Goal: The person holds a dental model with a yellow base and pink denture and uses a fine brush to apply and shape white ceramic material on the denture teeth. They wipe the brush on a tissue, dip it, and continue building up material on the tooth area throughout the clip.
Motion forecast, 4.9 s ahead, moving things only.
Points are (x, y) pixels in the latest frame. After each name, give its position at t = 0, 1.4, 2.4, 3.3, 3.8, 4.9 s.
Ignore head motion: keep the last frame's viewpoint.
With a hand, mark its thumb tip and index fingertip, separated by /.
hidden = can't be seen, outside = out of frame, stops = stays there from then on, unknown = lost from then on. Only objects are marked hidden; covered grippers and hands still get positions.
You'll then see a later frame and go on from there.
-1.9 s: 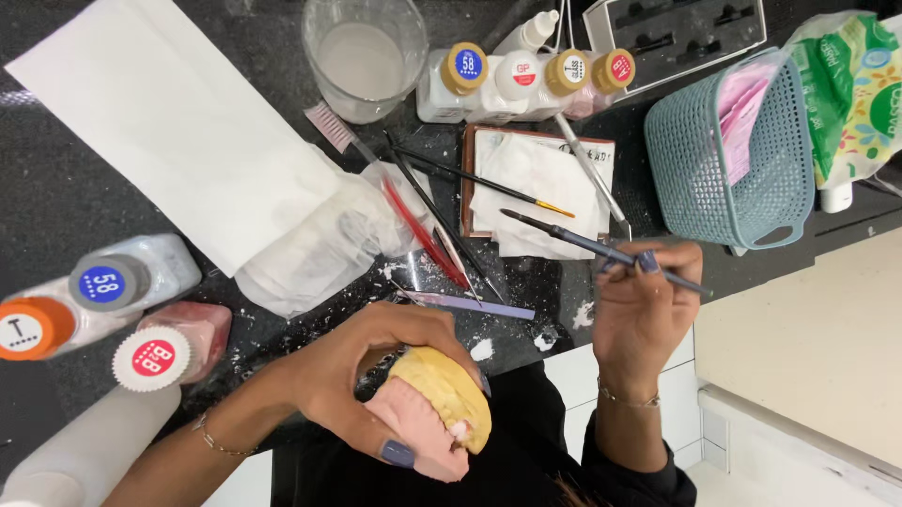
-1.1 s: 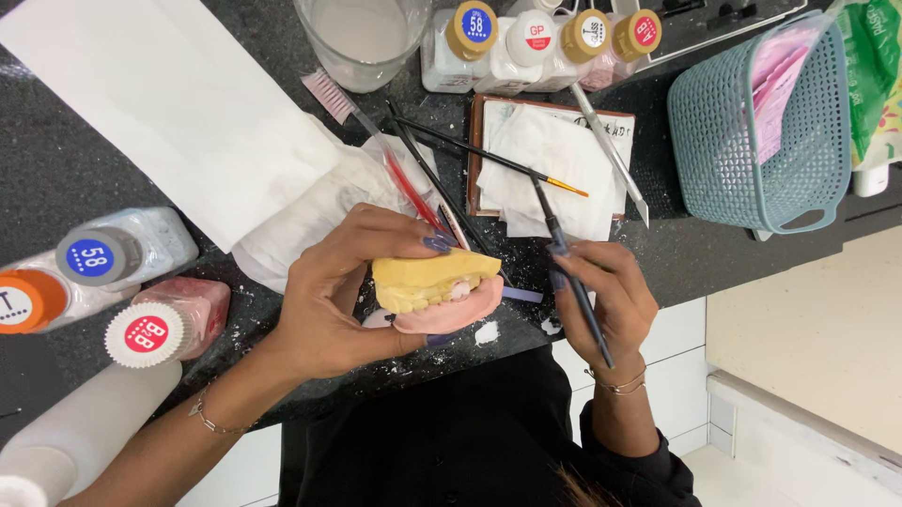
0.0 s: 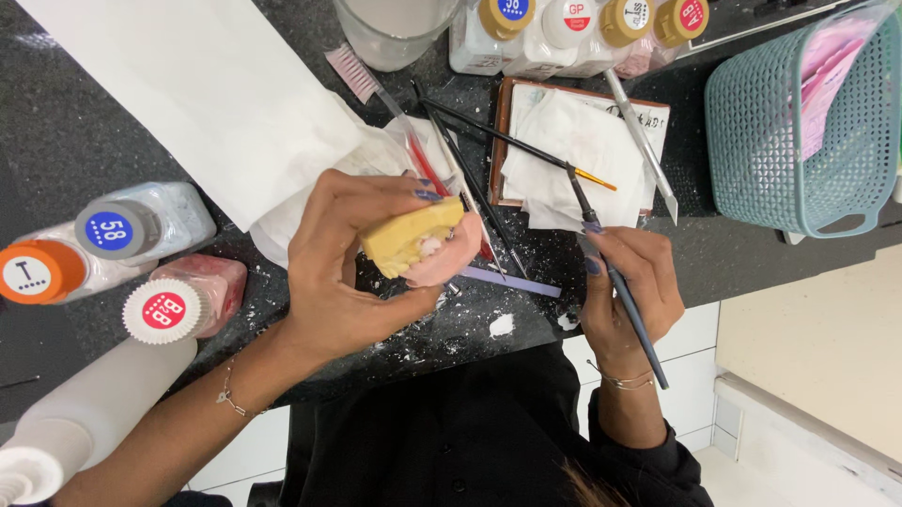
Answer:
yellow and pink dental model: (426, 242) (413, 224) (456, 322) (458, 321) (460, 323) (439, 290)
gray-blue handled brush: (617, 279) (535, 329) (643, 372) (633, 389) (634, 390) (674, 299)
left hand: (434, 274)/(415, 202) (420, 254)/(403, 180) (470, 354)/(461, 274) (475, 355)/(461, 279) (472, 355)/(462, 285) (456, 322)/(436, 242)
right hand: (579, 246)/(587, 236) (476, 313)/(472, 308) (604, 360)/(609, 339) (589, 371)/(607, 352) (576, 372)/(614, 353) (644, 296)/(658, 277)

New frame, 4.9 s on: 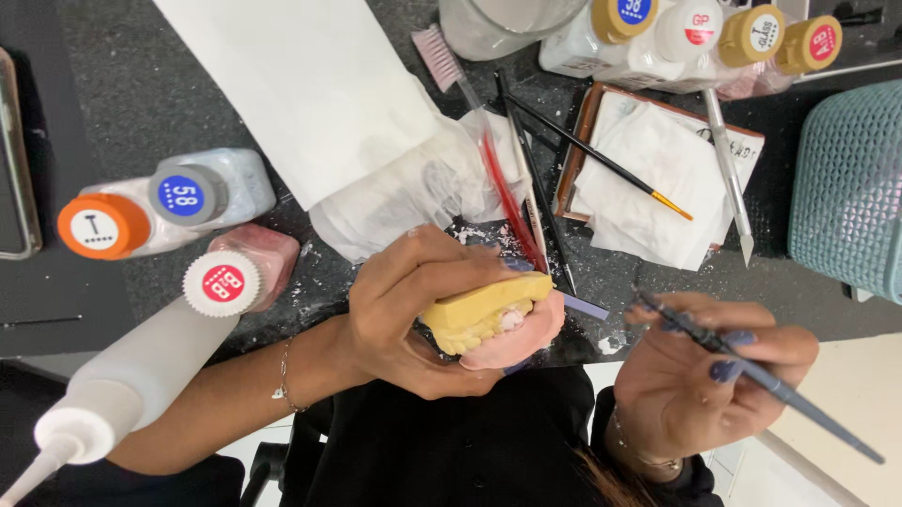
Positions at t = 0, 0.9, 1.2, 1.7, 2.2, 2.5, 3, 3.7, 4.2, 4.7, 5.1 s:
yellow and pink dental model: (495, 321) (489, 320) (492, 337) (499, 374) (498, 372) (498, 373) (491, 344) (480, 308) (470, 298) (502, 367) (502, 366)
gray-blue handled brush: (754, 372) (730, 346) (724, 406) (728, 474) (722, 490) (722, 477) (738, 416) (597, 367) (654, 373) (684, 430) (681, 440)
left hand: (504, 354)/(502, 272) (503, 353)/(488, 271) (496, 367)/(489, 288) (501, 401)/(511, 328) (503, 404)/(512, 330) (504, 404)/(509, 332) (498, 373)/(491, 298) (497, 338)/(473, 254) (486, 326)/(467, 244) (500, 405)/(510, 324) (504, 400)/(512, 322)
right hand: (720, 362)/(735, 342) (703, 337)/(709, 313) (691, 397)/(702, 360) (692, 468)/(688, 418) (687, 474)/(688, 434) (687, 451)/(681, 422) (706, 418)/(693, 389) (508, 339)/(518, 326) (634, 382)/(614, 364) (645, 419)/(629, 395) (623, 418)/(638, 400)

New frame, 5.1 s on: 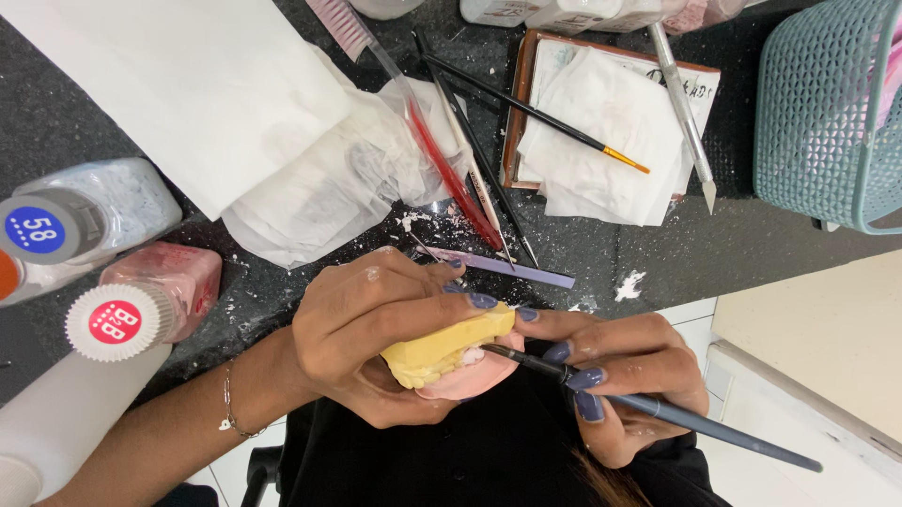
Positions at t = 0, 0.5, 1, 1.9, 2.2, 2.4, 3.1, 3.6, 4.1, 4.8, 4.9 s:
yellow and pink dental model: (454, 353) (475, 311) (479, 341) (332, 240) (344, 235) (364, 250) (374, 237) (381, 242) (443, 298) (472, 339) (472, 340)
gray-blue handled brush: (645, 404) (795, 198) (665, 222) (535, 247) (656, 294) (610, 277) (544, 316) (528, 324) (665, 330) (650, 379) (645, 390)
left hand: (462, 387)/(456, 307) (474, 345)/(479, 272) (441, 387)/(495, 287) (273, 305)/(312, 172) (298, 292)/(331, 175) (328, 306)/(346, 184) (357, 290)/(353, 174) (375, 293)/(360, 181) (464, 351)/(417, 243) (476, 386)/(460, 290) (475, 386)/(460, 291)
right hand: (586, 389)/(601, 368) (718, 181)/(781, 166) outside (518, 240)/(506, 196) (633, 280)/(620, 227) (583, 265)/(591, 228) (482, 310)/(475, 295) (471, 321)/(465, 303) (644, 337)/(636, 313) (592, 371)/(622, 343) (577, 377)/(616, 352)

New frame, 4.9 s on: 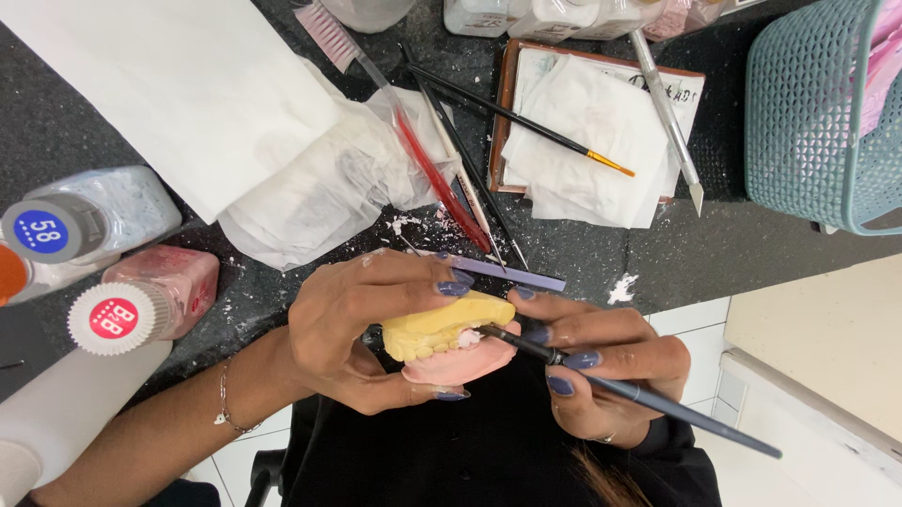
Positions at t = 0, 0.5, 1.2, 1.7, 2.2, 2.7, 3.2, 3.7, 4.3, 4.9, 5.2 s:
yellow and pink dental model: (450, 338) (451, 340) (453, 338) (459, 360) (459, 360) (460, 361) (458, 400) (448, 407) (423, 382) (392, 308) (399, 292)
gray-blue handled brush: (623, 389) (647, 387) (644, 410) (695, 404) (696, 411) (699, 417) (410, 169) (301, 159) (384, 159) (580, 290) (569, 289)
flat white tissue sheet: (176, 85) (176, 85) (176, 85) (176, 85) (176, 85) (176, 85) (176, 85) (98, 59) (142, 48) (342, 207) (344, 196)
left hand: (455, 384)/(436, 289) (454, 390)/(438, 294) (458, 380)/(444, 299) (459, 395)/(466, 316) (460, 398)/(467, 314) (457, 398)/(460, 314) (453, 431)/(457, 352) (448, 440)/(443, 355) (430, 416)/(398, 333) (410, 335)/(360, 239) (414, 315)/(369, 230)
right hand: (556, 376)/(595, 351) (581, 378)/(611, 347) (565, 390)/(593, 366) (609, 397)/(617, 364) (598, 397)/(608, 369) (606, 407)/(605, 383) (357, 195)/(359, 139) (232, 156)/(236, 135) (238, 118)/(334, 90) (503, 280)/(570, 323) (490, 266)/(537, 298)

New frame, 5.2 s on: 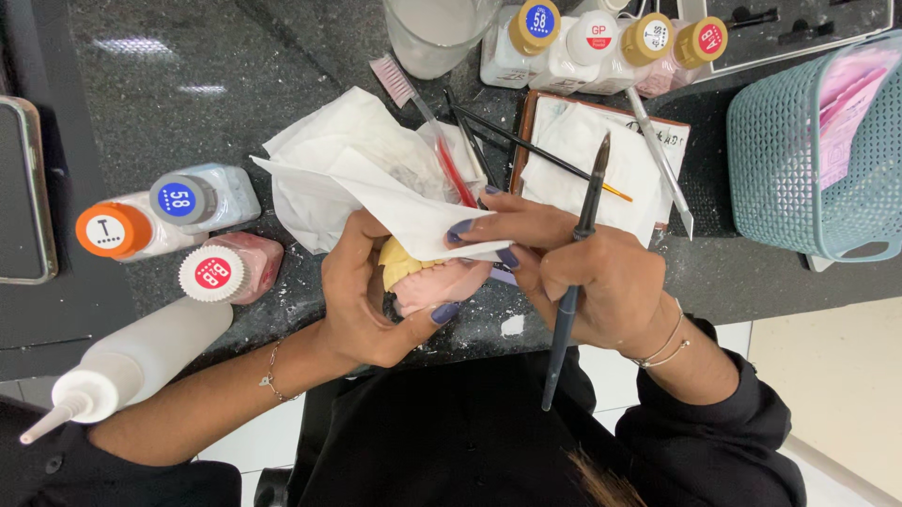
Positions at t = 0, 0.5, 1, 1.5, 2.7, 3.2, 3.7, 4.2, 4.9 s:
yellow and pink dental model: (434, 277) (429, 273) (441, 308) (441, 326) (458, 335) (448, 319) (448, 308) (470, 331) (471, 335)
gray-blue handled brush: (575, 275) (659, 215) (659, 292) (624, 163) (660, 378) (687, 264) (722, 295) (666, 389) (668, 389)
flat white tissue sheet: (395, 201) (424, 98) (344, 62) stops
left hand: (445, 299)/(415, 225) (441, 313)/(406, 228) (455, 353)/(419, 270) (455, 370)/(423, 282) (463, 379)/(451, 295) (458, 360)/(435, 274) (459, 349)/(432, 264) (479, 378)/(468, 299) (475, 379)/(468, 302)
right hand: (511, 256)/(549, 282) (655, 111)/(719, 128) (585, 290)/(513, 201) (536, 137)/(549, 74) (580, 370)/(541, 348) (608, 217)/(609, 214) (610, 255)/(605, 247) (597, 380)/(575, 361) (593, 382)/(569, 368)

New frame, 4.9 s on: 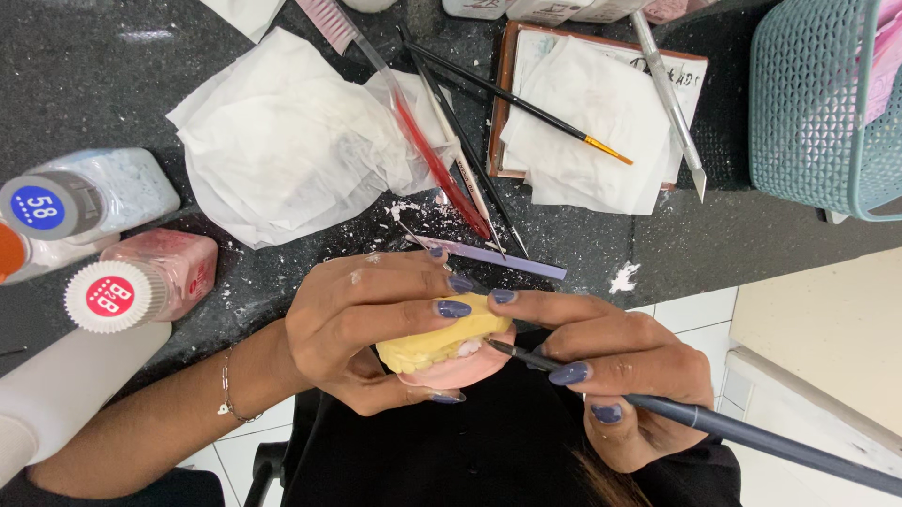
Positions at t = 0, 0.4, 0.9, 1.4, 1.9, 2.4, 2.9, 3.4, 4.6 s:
yellow and pink dental model: (447, 345) (383, 306) (369, 282) (373, 287) (375, 308) (414, 334) (439, 325) stops
gray-blue handled brush: (686, 414) (577, 244) (451, 168) stops
silver craft knife: (669, 104) (669, 104) (669, 104) (669, 104) (669, 104) (665, 106) (704, 354) (668, 401) (641, 396)
left hand: (455, 391)/(439, 311) (416, 356)/(346, 250) (404, 323)/(325, 225) (405, 329)/(325, 231) (416, 355)/(342, 250) (436, 396)/(391, 295) (449, 363)/(406, 292) (452, 365)/(414, 295) (449, 369)/(412, 299)
right hand: (593, 400)/(565, 376) (569, 252)/(588, 256) (504, 233)/(519, 211) (498, 233)/(499, 209) (710, 190)/(720, 160) (672, 159)/(688, 123) (605, 335)/(625, 321) (542, 369)/(589, 352) (541, 360)/(583, 351)

